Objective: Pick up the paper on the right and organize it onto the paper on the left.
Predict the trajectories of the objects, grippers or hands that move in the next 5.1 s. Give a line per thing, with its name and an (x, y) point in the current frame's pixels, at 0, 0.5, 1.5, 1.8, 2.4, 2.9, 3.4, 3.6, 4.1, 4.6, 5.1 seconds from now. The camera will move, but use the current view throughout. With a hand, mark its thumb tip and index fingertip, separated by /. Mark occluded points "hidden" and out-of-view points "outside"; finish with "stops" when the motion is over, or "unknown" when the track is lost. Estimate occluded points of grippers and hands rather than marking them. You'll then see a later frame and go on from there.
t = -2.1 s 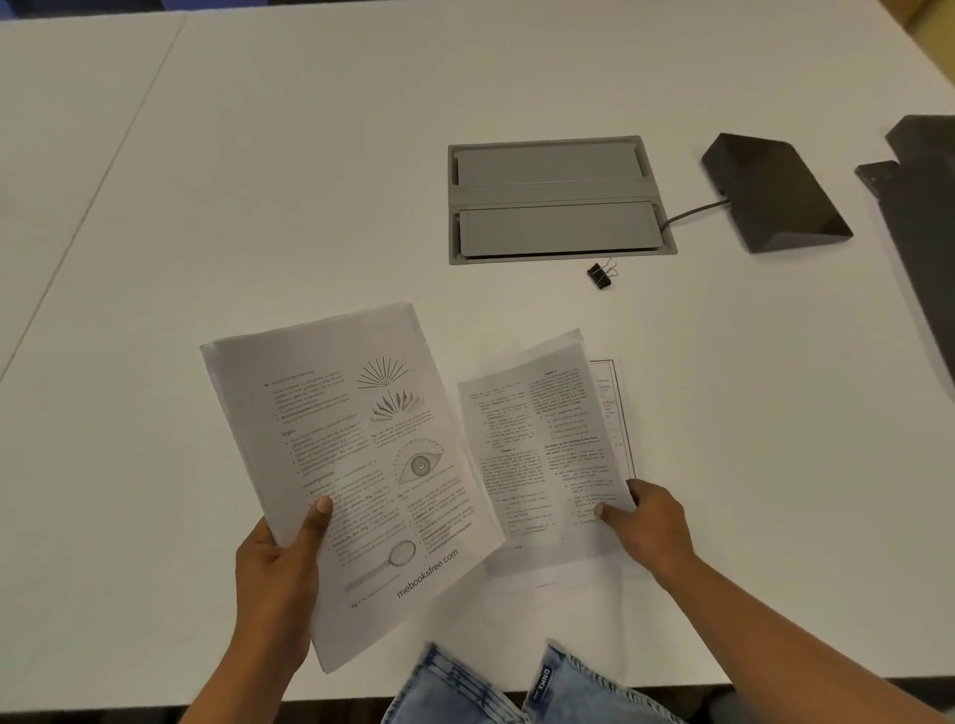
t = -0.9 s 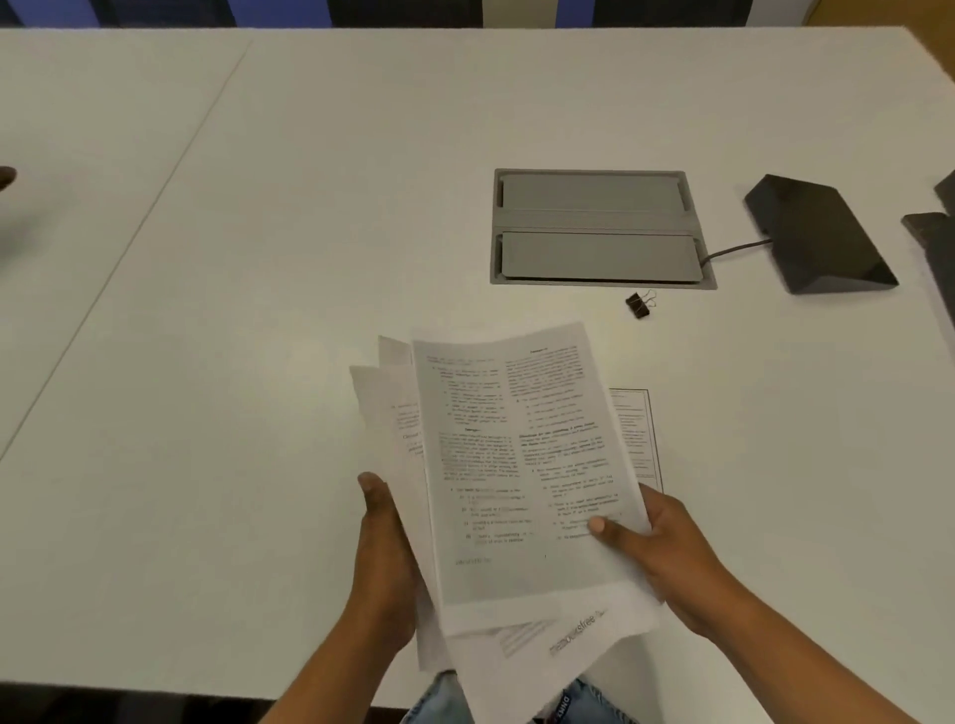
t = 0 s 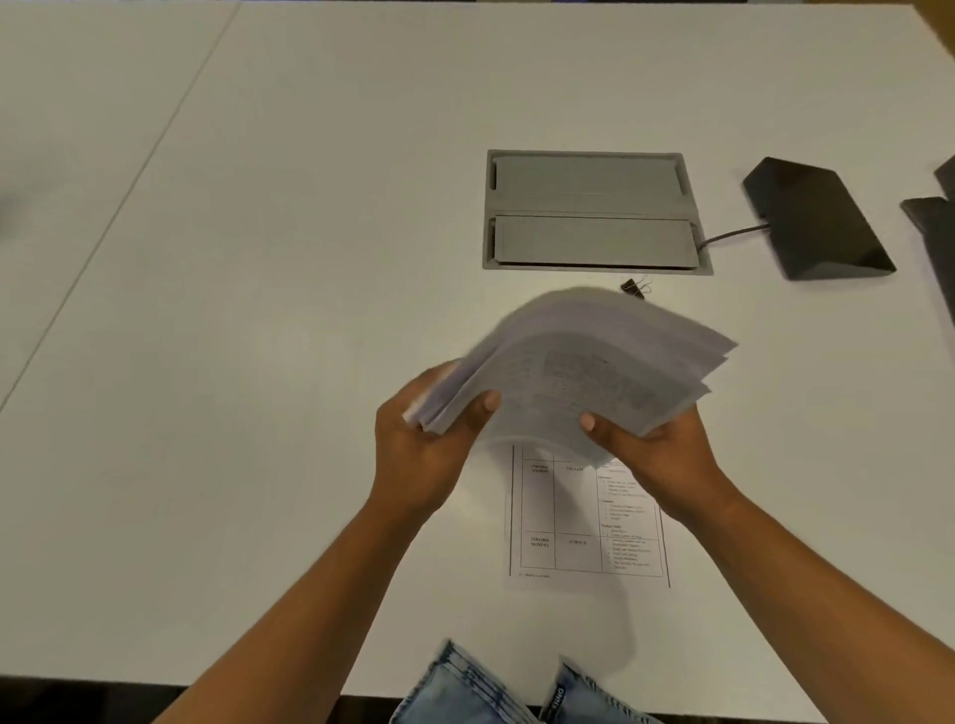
printed papers with two text columns: (564, 381) (550, 396) (534, 382) (540, 385) (473, 449) (399, 465) (422, 466) hidden hidden hidden hidden
printed papers with a bordered table: (585, 508) (585, 508) (585, 508) (585, 508) (610, 466) (619, 449) (574, 410) (508, 443) (555, 442) (570, 311) (554, 337)
left hand: (493, 390)/(486, 344) (483, 391)/(482, 345) (487, 375)/(483, 353) (488, 403)/(482, 388) (429, 465)/(430, 454) (362, 482)/(363, 473) (400, 471)/(413, 465) (434, 487)/(452, 477) (421, 427)/(482, 436) (513, 338)/(501, 315) (505, 319)/(512, 302)
right hand: (582, 418)/(595, 361) (577, 413)/(584, 373) (580, 414)/(576, 393) (602, 424)/(583, 414) (602, 510)/(669, 497) (661, 469)/(662, 469) (633, 427)/(625, 424) (578, 457)/(571, 445) (613, 446)/(605, 430) (621, 357)/(621, 334) (598, 349)/(608, 317)

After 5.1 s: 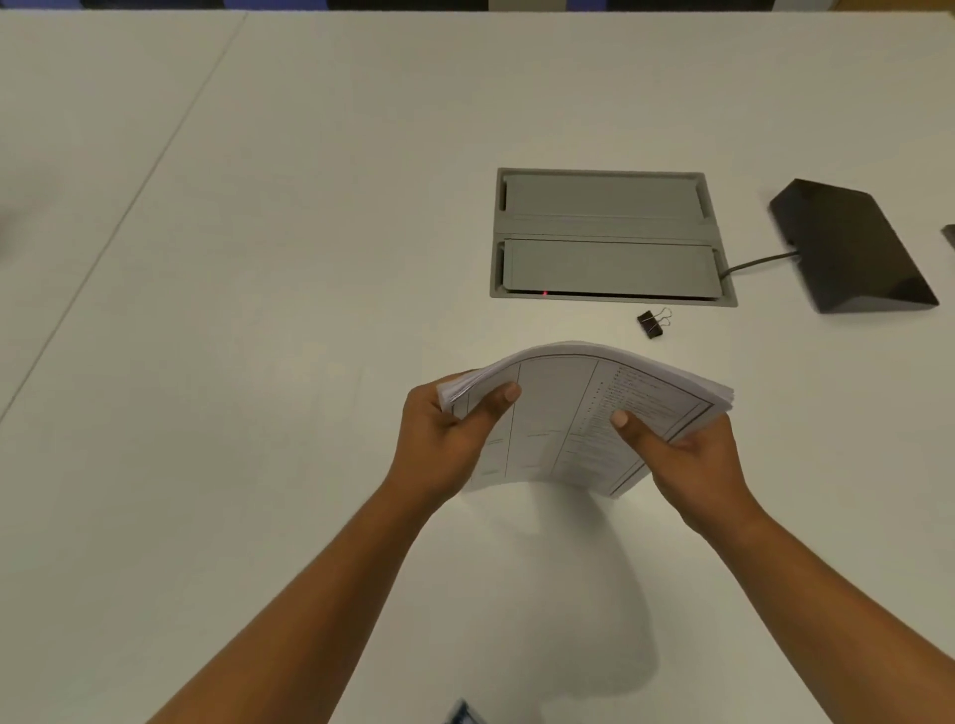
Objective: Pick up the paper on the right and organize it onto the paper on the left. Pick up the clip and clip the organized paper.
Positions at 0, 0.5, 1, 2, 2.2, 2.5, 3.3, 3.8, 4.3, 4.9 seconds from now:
printed papers with a bordered table: (567, 415) (569, 382) (571, 427) (545, 437) stops
black binder clip: (651, 324) (651, 324) (651, 324) (611, 333) (580, 334) (533, 337) (513, 332) (511, 329) (510, 347) (502, 346)
left hand: (512, 382)/(520, 367) (522, 376)/(512, 351) (498, 342)/(507, 337) (481, 359)/(483, 346) stops
right hand: (615, 414)/(627, 380) (599, 406)/(612, 368) (604, 422)/(601, 411) (616, 315)/(621, 316) (580, 317)/(586, 316) (536, 332)/(528, 315) (529, 332)/(511, 310) (524, 321)/(515, 307) (519, 327)/(504, 320) (584, 337)/(582, 346)

